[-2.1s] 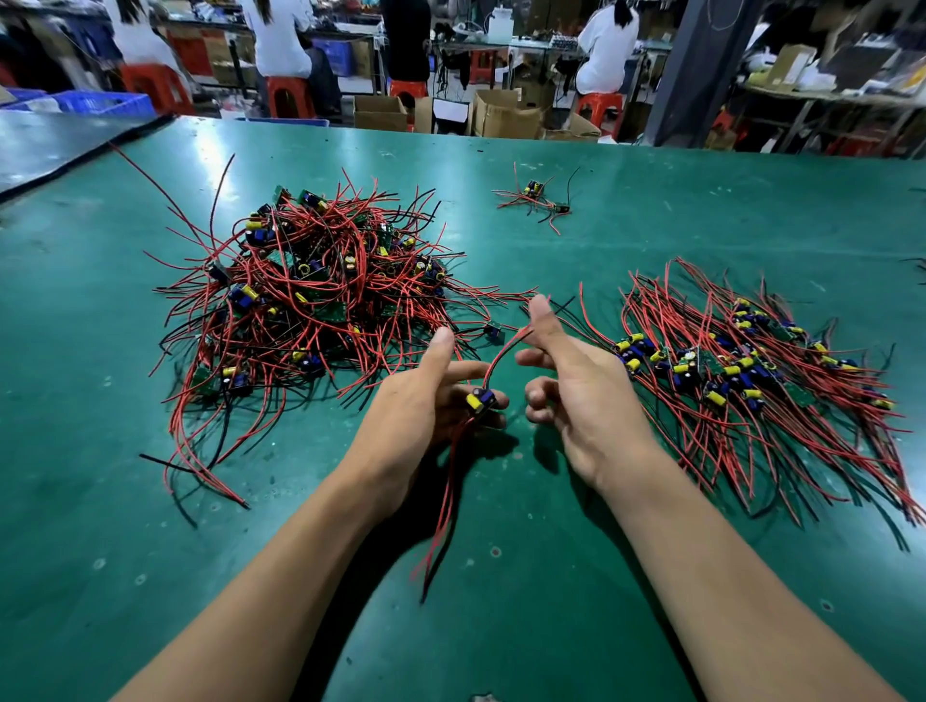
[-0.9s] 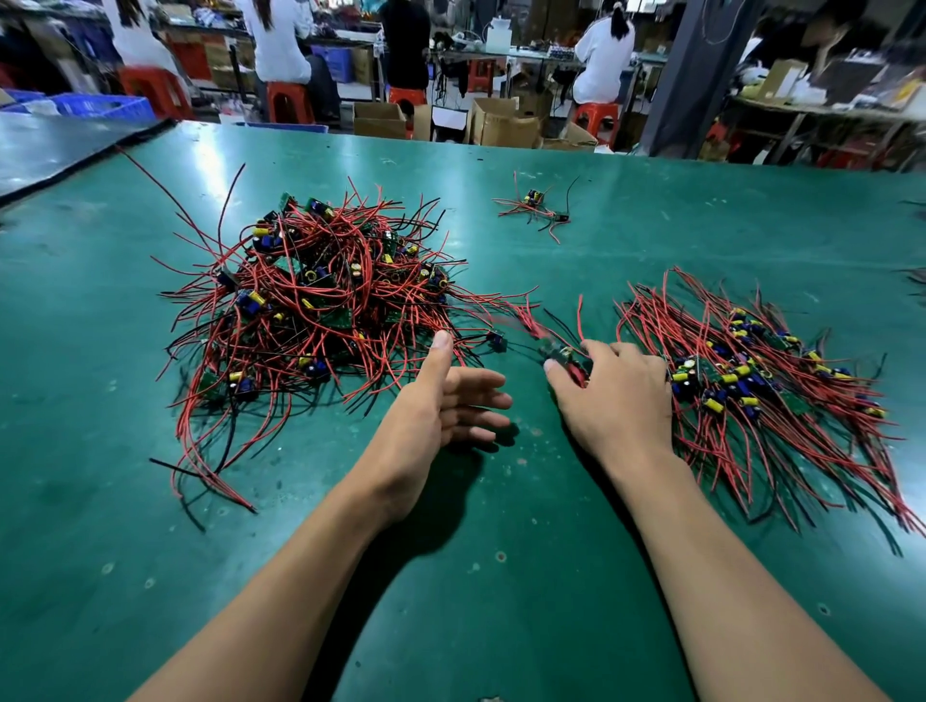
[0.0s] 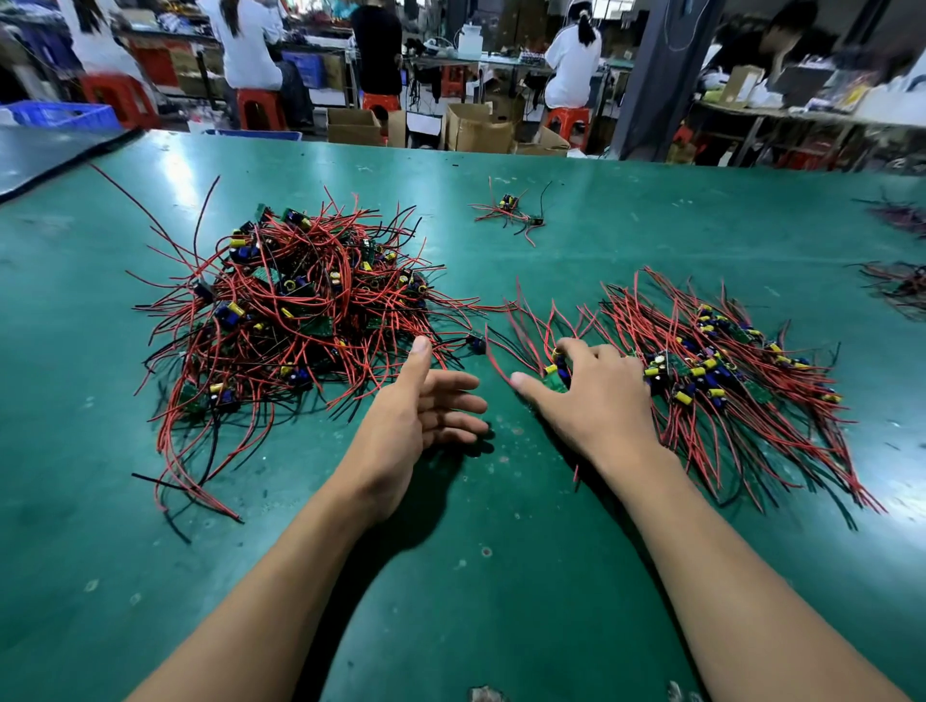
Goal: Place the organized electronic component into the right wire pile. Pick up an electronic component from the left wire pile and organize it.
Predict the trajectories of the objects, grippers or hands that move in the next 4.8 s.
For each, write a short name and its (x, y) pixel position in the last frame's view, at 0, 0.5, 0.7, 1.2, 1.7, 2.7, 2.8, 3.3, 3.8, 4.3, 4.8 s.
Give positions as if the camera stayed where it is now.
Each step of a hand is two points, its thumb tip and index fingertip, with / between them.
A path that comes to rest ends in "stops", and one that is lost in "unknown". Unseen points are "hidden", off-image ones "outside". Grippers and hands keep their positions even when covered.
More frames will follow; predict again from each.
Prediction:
small circuit board with red and black wires: (556, 378) (541, 416) (544, 408) (551, 389) (548, 375) (633, 383) (628, 389) (624, 381) stops
bunch of wired circuit boards: (560, 362) (555, 368) (549, 367) (551, 368) (542, 357) (635, 325) (636, 335) hidden hidden hidden hidden
small circuit board with red and black wires: (475, 344) (475, 344) (475, 344) (475, 344) (475, 344) (475, 344) (475, 344) (475, 344) (499, 288) (459, 384) (457, 378)
left hand: (428, 344)/(479, 389) (429, 345)/(478, 390) (431, 346)/(478, 389) (437, 349)/(479, 390) (438, 348)/(478, 390) (427, 342)/(470, 384) (427, 342)/(470, 384) (430, 365)/(449, 377) (439, 364)/(445, 389) (452, 349)/(485, 370) (471, 389)/(460, 374)
right hand: (512, 376)/(560, 345) (535, 378)/(549, 342) (490, 395)/(547, 338) (546, 380)/(555, 329) (538, 373)/(541, 338) (612, 335)/(644, 322) (602, 349)/(637, 328) (463, 360)/(474, 317) (507, 276)/(499, 280) (462, 362)/(445, 362) (466, 371)/(448, 365)

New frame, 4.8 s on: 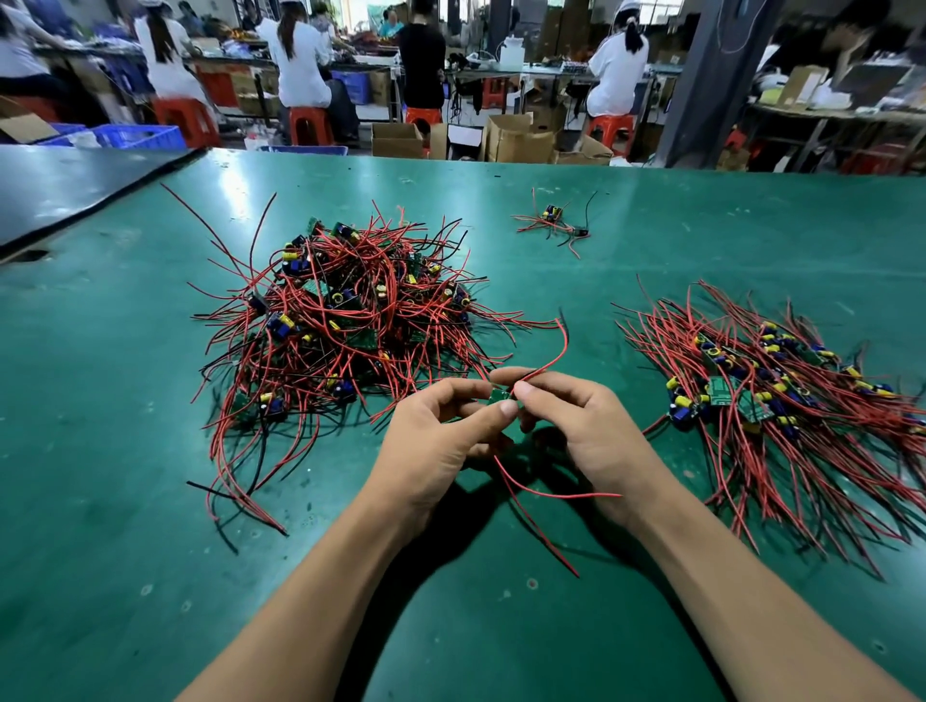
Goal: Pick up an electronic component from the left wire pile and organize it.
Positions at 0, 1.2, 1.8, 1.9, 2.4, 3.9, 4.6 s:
small circuit board with red and black wires: (502, 400) (534, 437) (497, 434) (498, 437) (507, 447) (513, 459) (511, 465)
left hand: (516, 411)/(504, 394) (520, 427)/(543, 426) (504, 407)/(524, 421) (505, 410)/(530, 421) (512, 424)/(524, 441) (529, 428)/(528, 447) (529, 428)/(532, 446)
right hand: (510, 391)/(492, 384) (522, 386)/(536, 391) (509, 384)/(513, 400) (501, 393)/(490, 398) (542, 366)/(537, 384) (586, 348)/(571, 363) (571, 344)/(544, 368)

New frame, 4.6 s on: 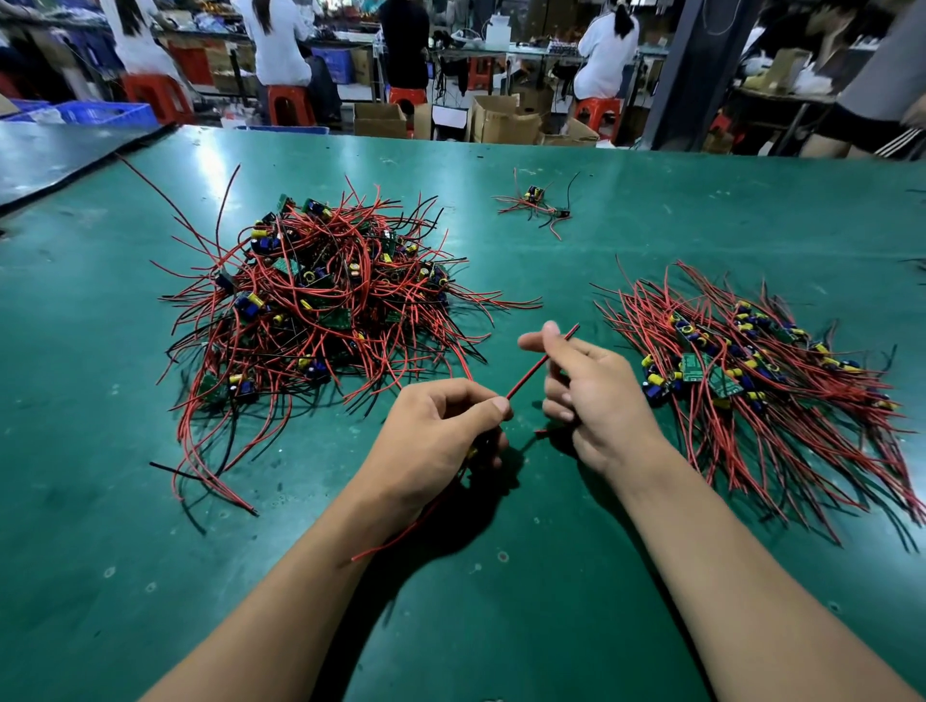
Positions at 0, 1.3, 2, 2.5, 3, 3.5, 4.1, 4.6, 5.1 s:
small circuit board with red and black wires: (485, 441) (476, 339) (493, 407) (489, 422) (483, 426) (492, 439) (488, 445) (485, 454) (468, 399)
left hand: (503, 405)/(506, 422) (454, 348)/(448, 350) (502, 400)/(496, 397) (497, 395)/(508, 405) (496, 403)/(513, 416) (510, 417)/(519, 428) (509, 420)/(516, 441) (515, 433)/(518, 455) (453, 343)/(504, 372)
right hand: (546, 321)/(519, 346) (495, 333)/(491, 366) (491, 363)/(490, 375) (483, 354)/(459, 378) (479, 364)/(457, 390) (531, 332)/(500, 363) (538, 333)/(514, 369) (562, 329)/(563, 367) (460, 376)/(484, 363)

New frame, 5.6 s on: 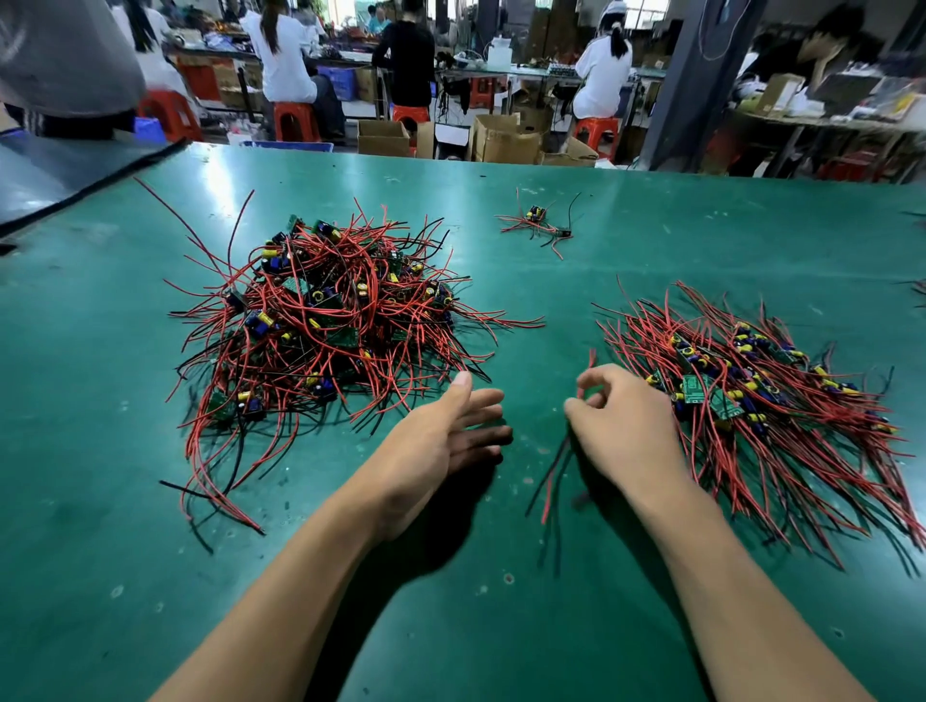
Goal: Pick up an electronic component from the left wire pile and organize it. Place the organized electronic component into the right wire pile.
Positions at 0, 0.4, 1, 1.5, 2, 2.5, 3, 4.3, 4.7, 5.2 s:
small circuit board with red and black wires: (583, 405) (619, 403) (631, 400) (638, 407) stops
small circuit board with red and black wires: hidden hidden hidden hidden hidden (436, 379) (426, 402) (493, 459) (493, 469) (505, 474)
left hand: (463, 376)/(506, 397) (468, 381)/(509, 410) (466, 379)/(504, 414) (452, 377)/(477, 410) (467, 392)/(480, 417) (472, 406)/(468, 417) (434, 384)/(439, 403) (507, 424)/(522, 434) (510, 439)/(526, 456) (521, 443)/(532, 456)
right hand: (577, 404)/(579, 386) (586, 408)/(585, 380) (633, 408)/(602, 388) (487, 376)/(493, 349) (478, 391)/(478, 405) (569, 517)/(603, 560) (480, 425)/(489, 410) (496, 386)/(501, 402) (490, 401)/(473, 424) (561, 344)/(548, 375)

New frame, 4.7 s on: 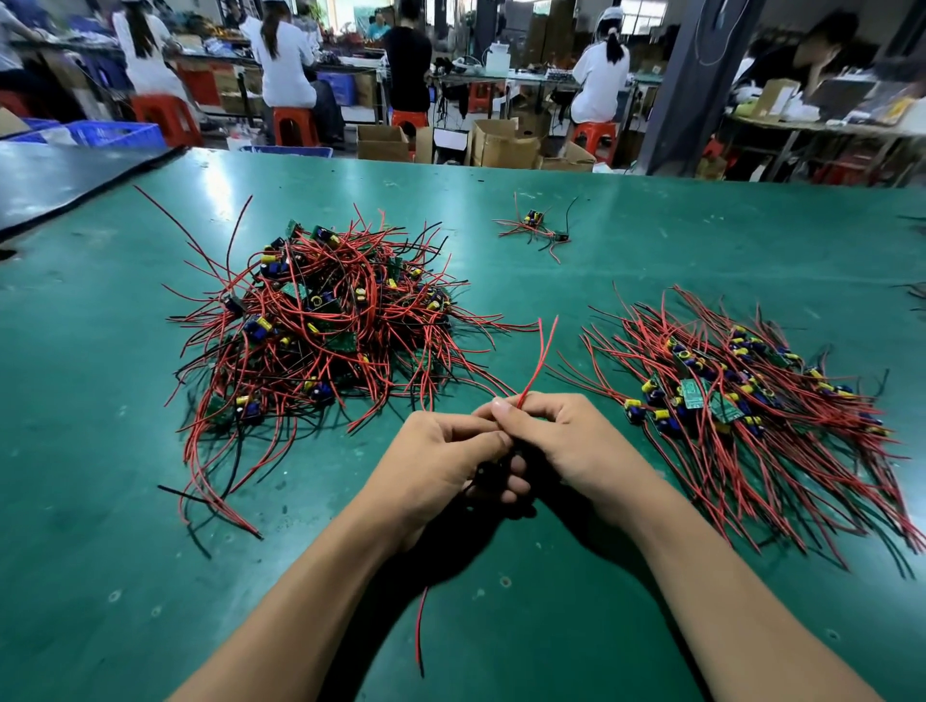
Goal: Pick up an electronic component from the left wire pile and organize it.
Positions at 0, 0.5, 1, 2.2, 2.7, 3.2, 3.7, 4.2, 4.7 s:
small circuit board with red and black wires: (491, 472) (502, 477) (489, 465) (462, 391) (500, 365) (506, 457) (493, 473) (495, 477) (483, 470)
left hand: (507, 442)/(523, 459) (519, 446)/(530, 459) (501, 435)/(515, 455) (441, 363)/(453, 370) (473, 384)/(492, 387) (506, 433)/(513, 433) (508, 439)/(525, 456) (514, 451)/(525, 470) (506, 437)/(513, 465)
right hand: (487, 404)/(471, 428) (558, 348)/(545, 378) (488, 402)/(474, 424) (441, 448)/(465, 439) (509, 375)/(512, 404) (491, 401)/(467, 400) (484, 406)/(455, 416) (524, 361)/(505, 392) (491, 393)/(479, 422)

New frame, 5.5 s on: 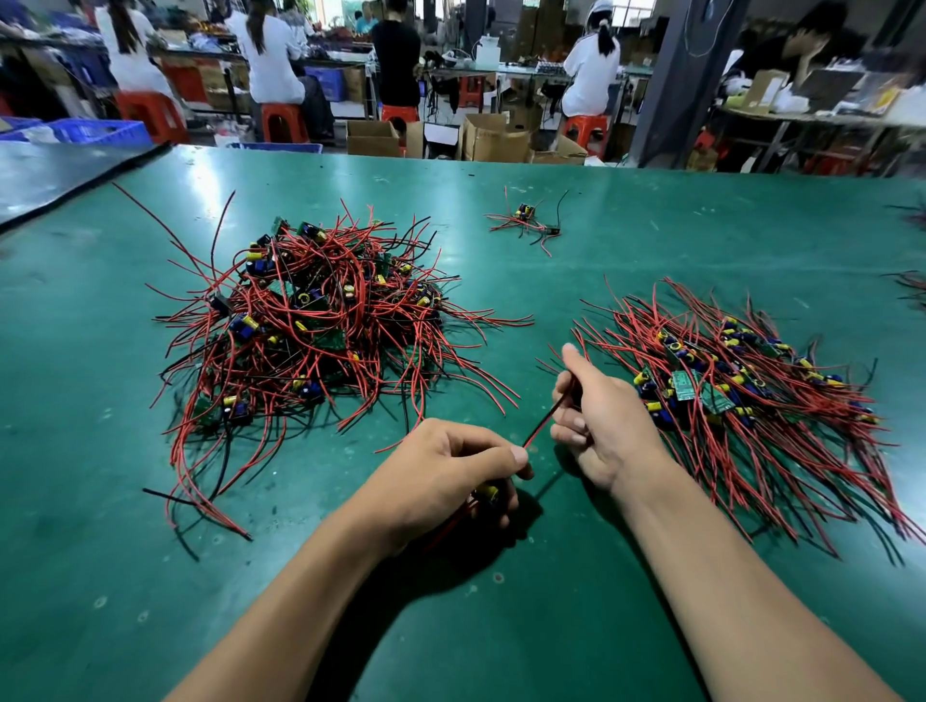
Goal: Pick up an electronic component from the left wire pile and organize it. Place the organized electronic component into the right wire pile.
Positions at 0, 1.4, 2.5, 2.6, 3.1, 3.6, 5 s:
small circuit board with red and black wires: (411, 358) (411, 358) (480, 430) (494, 433) (524, 373) (505, 430) (483, 454)
left hand: (526, 449)/(525, 482) (437, 403)/(437, 383) (512, 437)/(512, 433) (517, 433)/(517, 428) (496, 414)/(512, 438) (503, 424)/(517, 430) (493, 420)/(506, 448)
right hand: (570, 338)/(555, 385) (506, 405)/(516, 391) (488, 438)/(484, 370) (490, 442)/(470, 376) (526, 342)/(487, 368) (496, 367)/(473, 397) (481, 391)/(468, 403)

